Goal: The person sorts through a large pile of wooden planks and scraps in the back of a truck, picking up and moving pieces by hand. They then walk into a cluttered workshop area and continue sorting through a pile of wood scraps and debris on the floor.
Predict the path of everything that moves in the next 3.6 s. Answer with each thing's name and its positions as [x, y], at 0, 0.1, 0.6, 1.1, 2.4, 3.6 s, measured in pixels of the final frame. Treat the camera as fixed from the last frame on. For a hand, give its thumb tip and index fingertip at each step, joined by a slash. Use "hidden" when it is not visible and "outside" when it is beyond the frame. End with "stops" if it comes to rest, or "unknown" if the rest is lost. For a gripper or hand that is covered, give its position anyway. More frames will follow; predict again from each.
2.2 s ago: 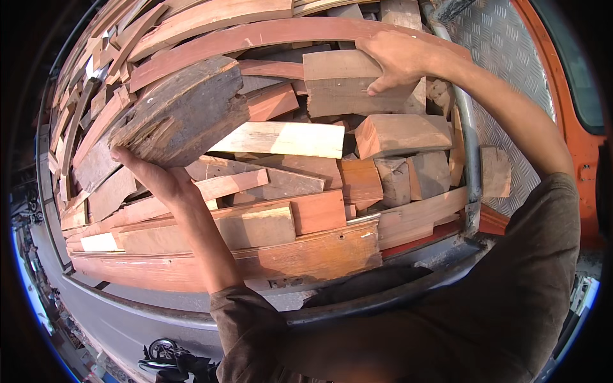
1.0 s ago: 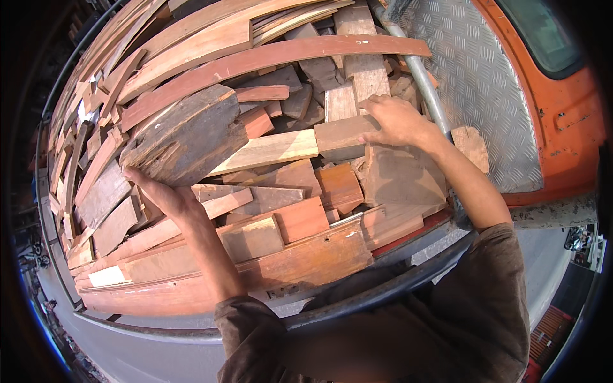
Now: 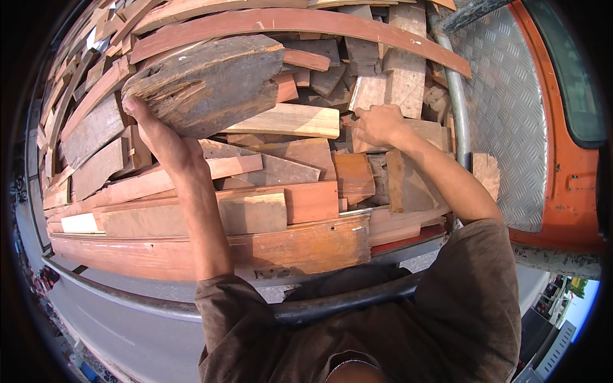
weathered gray split board: [204, 86] [200, 88] [158, 82] [84, 123] [35, 198] [224, 117]
thick wood block with slanted orange end: [395, 136] [395, 133] [408, 130] stops
pale yellow plank: [283, 121] [283, 121] [243, 117] [271, 96] [136, 168] [123, 186]
left hand: [125, 103]/[149, 79] [121, 104]/[144, 81] [78, 135]/[97, 98] [42, 230]/[45, 180] unknown
right hand: [361, 134]/[367, 119] [370, 128]/[375, 112] [295, 142]/[294, 103] [327, 123]/[325, 71] [166, 182]/[158, 136] [262, 138]/[259, 74]

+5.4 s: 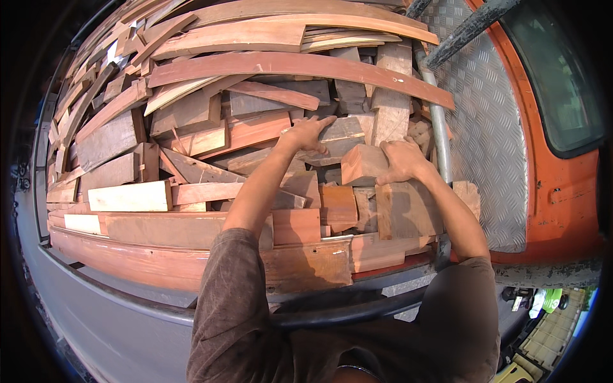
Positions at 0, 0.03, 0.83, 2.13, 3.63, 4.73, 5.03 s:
weathered gray split board: [335, 140] [336, 140] [334, 145] [339, 162] [356, 161] [336, 158] [336, 158]
thick wood block with slanted orange end: [378, 164] [378, 164] [377, 162] [383, 155] [393, 154] [376, 162] [376, 162]
short tan wood block: [466, 199] [466, 199] [466, 199] [466, 199] [466, 199] [378, 108] [343, 126]
left hand: [324, 155]/[333, 114] [323, 155]/[334, 115] [331, 156]/[337, 121] [344, 154]/[331, 138] [373, 148]/[360, 126] [351, 171]/[340, 124] [324, 137]/[312, 106]
right hand: [385, 183]/[388, 150] [385, 184]/[389, 151] [378, 182]/[377, 140] [383, 163]/[376, 127] [382, 164]/[403, 132] [389, 130]/[399, 94] [346, 131]/[353, 99]

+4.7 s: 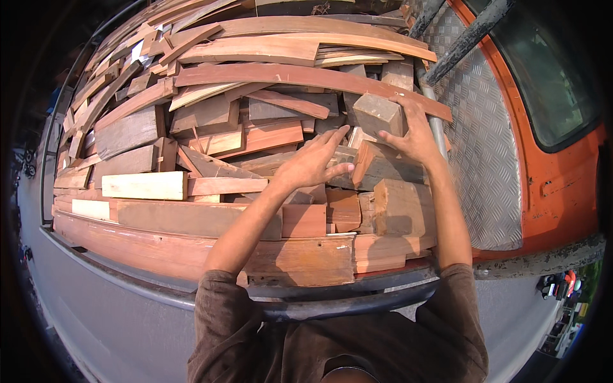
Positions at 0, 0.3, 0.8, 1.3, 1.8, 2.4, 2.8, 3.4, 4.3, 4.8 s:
short tan wood block: [378, 116] [348, 135] [349, 135] [340, 136] hidden hidden hidden [355, 134] stops
flat whitish square wood offcut: hidden hidden hidden [69, 153] [69, 153] [89, 136] [81, 139] [98, 203] [305, 170] [321, 167]
reddish-brown rectangular wood block: hidden hidden hidden hidden [77, 160] [77, 160] [80, 157] [99, 216] [307, 186] [316, 184]
left hand: [354, 170]/[345, 130] [331, 143]/[320, 116] [337, 158]/[330, 135] [223, 211]/[214, 172] [112, 272]/[100, 250] [71, 232]/[74, 232] [70, 235]/[71, 237] [64, 235]/[70, 236] [88, 217]/[90, 215] [299, 191]/[306, 174]
right hand: [388, 137]/[396, 104] [350, 140]/[357, 112] [352, 139]/[347, 120] [337, 149]/[337, 130] [181, 195]/[180, 161] [83, 129]/[97, 127] [77, 145]/[86, 143] [95, 214]/[115, 185] [332, 196]/[340, 167] [347, 192]/[352, 169]

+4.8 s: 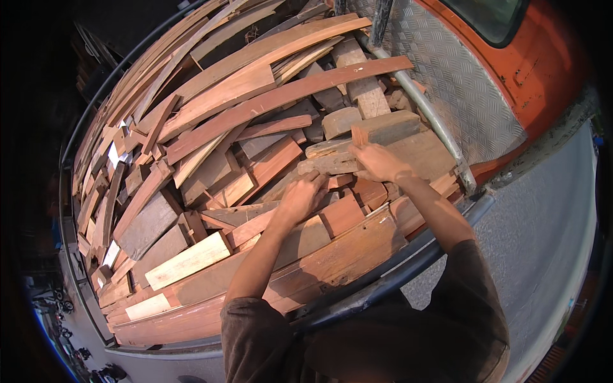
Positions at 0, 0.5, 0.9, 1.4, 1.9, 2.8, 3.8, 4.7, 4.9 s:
flat whitish square wood offcut: [330, 165] [335, 161] [337, 171] [344, 174] [429, 115] [430, 47] hidden [417, 79] [412, 75]
reddish-brown rectangular wood block: [333, 181] [265, 167] [265, 163] [293, 168] [331, 175] stops
long reddish plank: [283, 94] [283, 94] [283, 94] [283, 94] [293, 94] [287, 45] [283, 96] stops
left hand: [324, 194]/[321, 177] [248, 170]/[239, 162] [247, 168]/[238, 160] [287, 172]/[278, 157] [336, 97]/[323, 68] [308, 57]/[289, 32] [272, 210]/[252, 178] [290, 255]/[267, 235] [289, 255]/[265, 236]
right hand: [361, 173]/[356, 153] [353, 180]/[347, 150] [361, 175]/[351, 157] [352, 179]/[348, 162] [433, 119]/[437, 123] [432, 57]/[443, 55] [416, 82]/[416, 81] [425, 76]/[426, 71] [414, 72]/[416, 71]

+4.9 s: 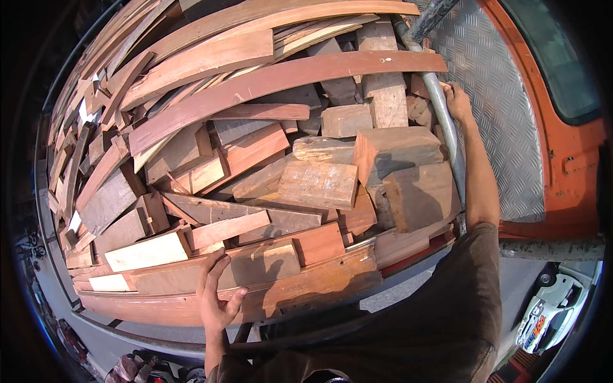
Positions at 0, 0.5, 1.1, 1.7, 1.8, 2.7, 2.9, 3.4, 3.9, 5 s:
long reddish plank: [280, 76] [280, 76] [293, 74] [298, 73] [298, 73] [277, 72] stops
right hand: [447, 85]/[449, 84] [444, 77]/[450, 86] [442, 63]/[440, 71] [441, 62]/[439, 65] [438, 58]/[434, 64] [451, 61]/[431, 69] [450, 62]/[424, 73] [445, 58]/[421, 71] [451, 63]/[430, 75] [450, 70]/[430, 83]

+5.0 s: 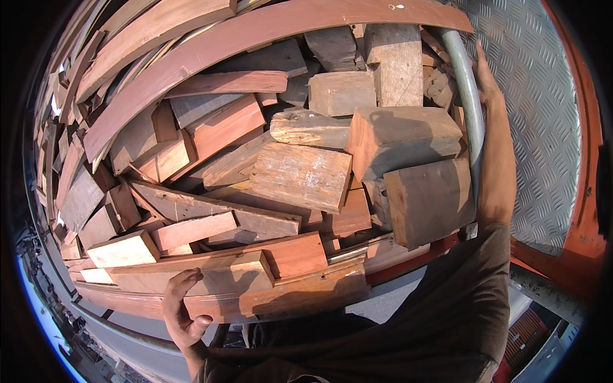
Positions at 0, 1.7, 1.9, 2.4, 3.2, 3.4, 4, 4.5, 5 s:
small gray-brown wood cube: hidden [57, 242] [57, 242] [57, 242] [57, 241] [71, 270] [407, 294] [493, 111] [492, 101]
left hand: [214, 321]/[193, 277] [256, 344]/[234, 301] [264, 368]/[249, 338] [120, 337]/[103, 327] [104, 327]/[108, 322] [105, 331]/[110, 326] [127, 318]/[114, 306] [151, 324]/[140, 316] [147, 323]/[138, 316]
right hand: [477, 42]/[449, 53] [466, 51]/[469, 61] [463, 82]/[480, 73] [60, 259]/[45, 215] [66, 248]/[52, 232] [81, 277]/[64, 257] [399, 296]/[458, 271] [476, 121]/[511, 136] [480, 86]/[509, 121]

